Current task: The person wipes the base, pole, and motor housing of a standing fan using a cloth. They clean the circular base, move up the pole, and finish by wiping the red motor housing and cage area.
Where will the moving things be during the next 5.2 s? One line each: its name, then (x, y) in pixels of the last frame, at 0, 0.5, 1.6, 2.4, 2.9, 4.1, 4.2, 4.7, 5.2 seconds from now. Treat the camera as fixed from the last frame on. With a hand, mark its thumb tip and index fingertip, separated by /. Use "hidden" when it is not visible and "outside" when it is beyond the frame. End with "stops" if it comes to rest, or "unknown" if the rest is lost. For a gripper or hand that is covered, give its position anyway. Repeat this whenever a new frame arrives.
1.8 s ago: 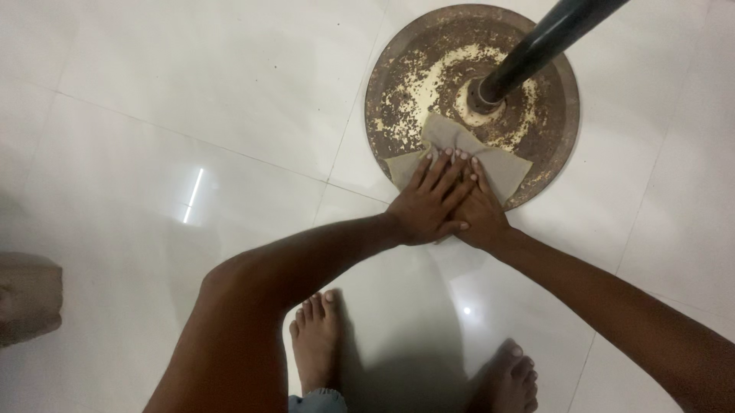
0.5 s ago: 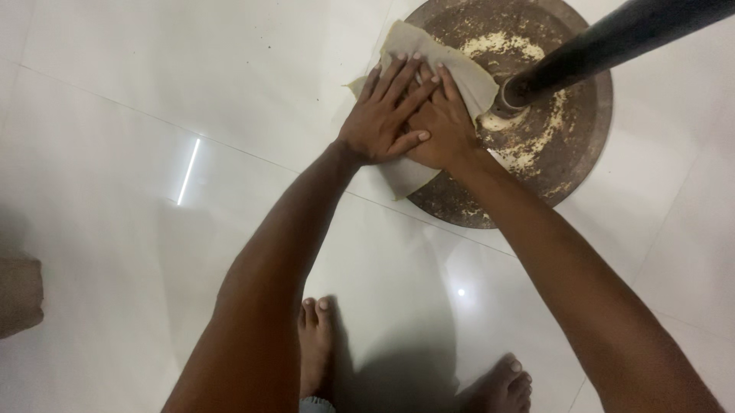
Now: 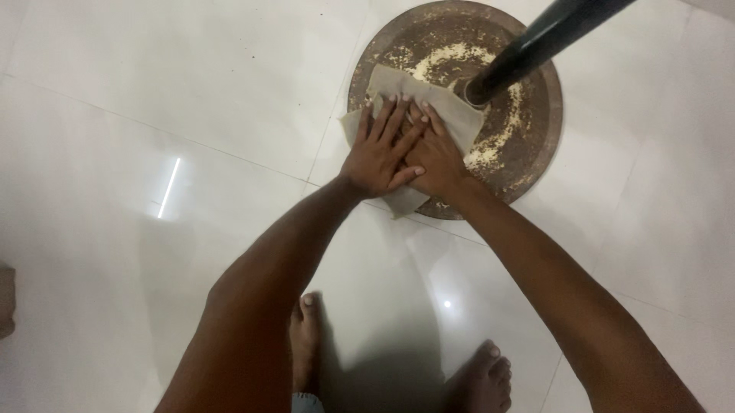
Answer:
beige cleaning cloth: (411, 128) (448, 159) (553, 92) (514, 142) (485, 173) (557, 83) (563, 74) (556, 92) (514, 133)
left hand: (424, 169)/(424, 117) (455, 213)/(471, 164) (570, 127)/(578, 94) (519, 178)/(535, 156) (491, 215)/(501, 197) (569, 116)/(584, 90) (576, 108)/(591, 79) (568, 128)/(580, 98) (523, 176)/(536, 143)
right hand: (385, 167)/(386, 114) (411, 194)/(427, 143) (477, 97)/(502, 80) (466, 153)/(491, 136) (449, 185)/(477, 168) (511, 96)/(537, 77) (522, 87)/(548, 69) (513, 106)/(542, 84) (466, 150)/(491, 123)

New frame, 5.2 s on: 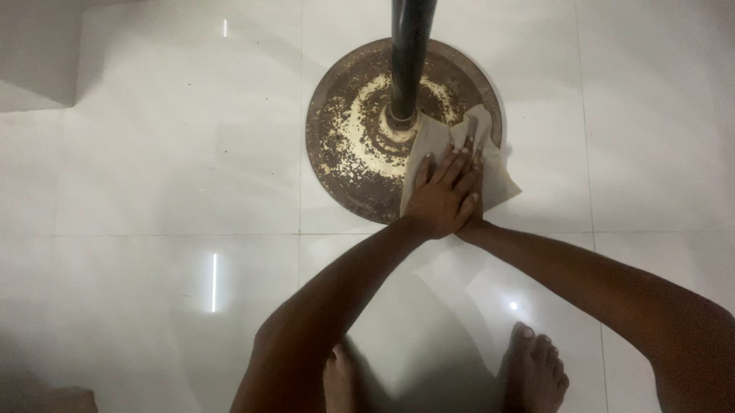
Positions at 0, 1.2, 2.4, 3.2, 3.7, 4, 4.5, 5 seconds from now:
beige cleaning cloth: (457, 164) (471, 102) (457, 131) (434, 162) (454, 129) (461, 106) (464, 81) (479, 87)
left hand: (474, 197)/(474, 166) (489, 118)/(489, 89) (472, 157)/(468, 128) (450, 197)/(445, 164) (464, 148)/(457, 118) (472, 120)/(459, 93) (486, 91)/(472, 64) (496, 108)/(492, 80)
right hand: (431, 191)/(441, 162) (448, 125)/(455, 105) (425, 164)/(427, 133) (407, 192)/(417, 159) (425, 157)/(440, 135) (436, 141)/(439, 126) (445, 101)/(446, 87) (498, 101)/(489, 73)

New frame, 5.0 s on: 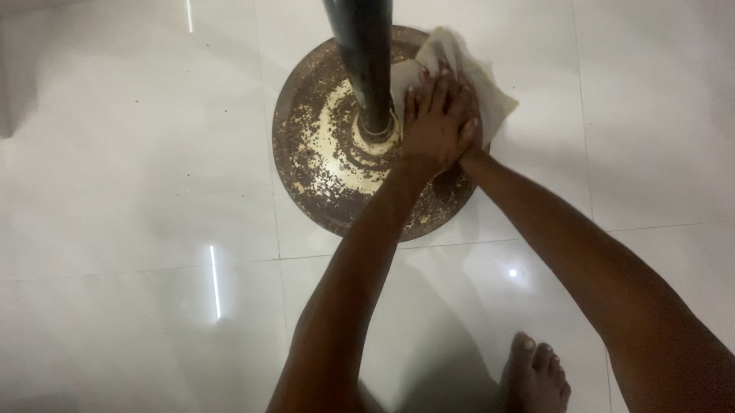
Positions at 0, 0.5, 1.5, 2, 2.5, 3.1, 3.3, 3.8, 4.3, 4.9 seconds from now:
beige cleaning cloth: (452, 94) (448, 133) (431, 187) (435, 180) (448, 148) (446, 102) (446, 112) (437, 145) (408, 186) (359, 212)
left hand: (474, 120)/(467, 85) (465, 163)/(469, 129) (443, 223)/(451, 196) (441, 218)/(455, 191) (454, 177)/(465, 150) (463, 133)/(463, 104) (461, 138)/(462, 110) (450, 184)/(449, 150) (429, 227)/(419, 192) (390, 237)/(366, 208)
right hand: (475, 109)/(462, 77) (444, 140)/(435, 113) (414, 202)/(428, 177) (416, 191)/(425, 170) (403, 178)/(407, 159) (422, 136)/(421, 116) (427, 132)/(433, 103) (400, 175)/(412, 129) (387, 216)/(388, 174) (363, 241)/(338, 210)

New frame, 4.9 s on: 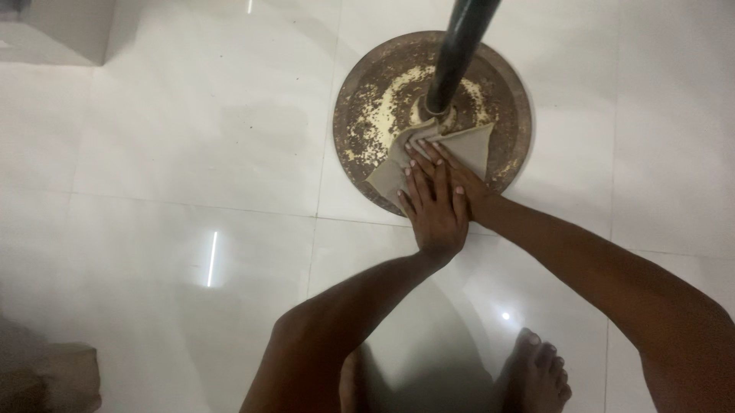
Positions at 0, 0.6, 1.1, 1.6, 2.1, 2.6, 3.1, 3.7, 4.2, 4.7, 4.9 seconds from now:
beige cleaning cloth: (430, 164) (377, 143) (357, 114) (360, 122) (385, 158) (410, 183) (432, 180) (425, 176) (389, 137) (372, 101) (370, 87)
left hand: (459, 188)/(439, 160) (400, 156)/(381, 130) (371, 128)/(357, 103) (371, 141)/(358, 116) (410, 173)/(385, 151) (450, 192)/(417, 172) (473, 197)/(438, 174) (465, 203)/(433, 174) (412, 162)/(388, 135) (382, 117)/(367, 92) (374, 103)/(363, 76)
right hand: (423, 196)/(407, 162) (385, 170)/(357, 139) (361, 148)/(341, 107) (366, 153)/(345, 117) (395, 185)/(366, 159) (428, 217)/(391, 189) (440, 211)/(411, 187) (426, 211)/(403, 180) (387, 168)/(366, 138) (362, 136)/(341, 92) (355, 123)/(343, 74)

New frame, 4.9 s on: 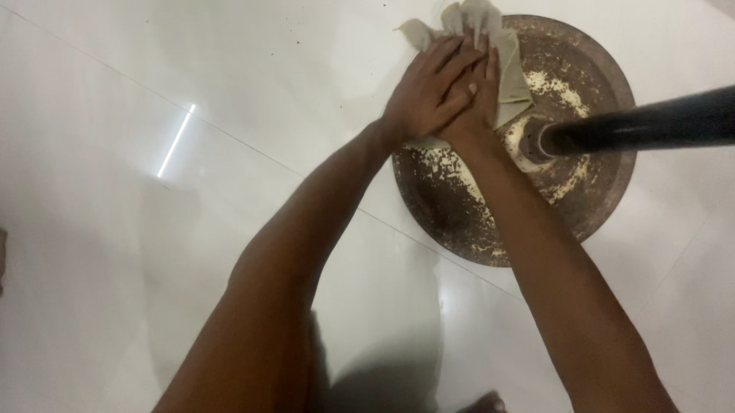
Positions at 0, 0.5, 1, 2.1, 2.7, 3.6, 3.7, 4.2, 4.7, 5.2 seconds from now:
beige cleaning cloth: (469, 67) (478, 53) (457, 116) (468, 144) (491, 75) (488, 60) (485, 68) (463, 137) (462, 176) (461, 208)
left hand: (469, 91)/(474, 50) (481, 74)/(487, 30) (466, 153)/(472, 107) (481, 188)/(491, 137) (499, 95)/(513, 63) (492, 70)/(496, 36) (489, 87)/(492, 55) (473, 172)/(476, 134) (476, 218)/(478, 177) (484, 246)/(479, 204)
right hand: (417, 92)/(446, 27) (423, 82)/(460, 17) (416, 147)/(440, 84) (427, 170)/(450, 111) (433, 98)/(473, 47) (434, 86)/(484, 29) (435, 103)/(476, 41) (424, 176)/(452, 118) (426, 221)/(448, 160) (436, 249)/(451, 194)

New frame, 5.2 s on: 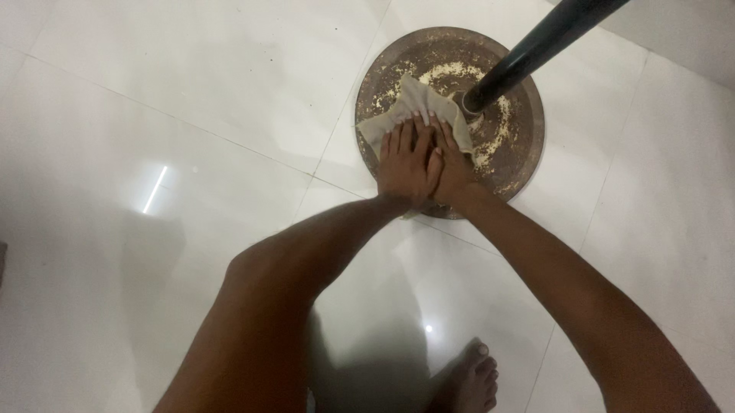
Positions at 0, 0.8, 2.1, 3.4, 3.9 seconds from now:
beige cleaning cloth: (416, 132) (420, 136) (400, 63) (396, 90) (403, 143)
left hand: (437, 151)/(428, 124) (437, 160)/(427, 129) (403, 65)/(398, 38) (404, 102)/(393, 74) (417, 161)/(399, 132)
right hand: (409, 176)/(408, 126) (398, 175)/(401, 126) (367, 95)/(380, 35) (371, 131)/(375, 76) (387, 187)/(380, 134)

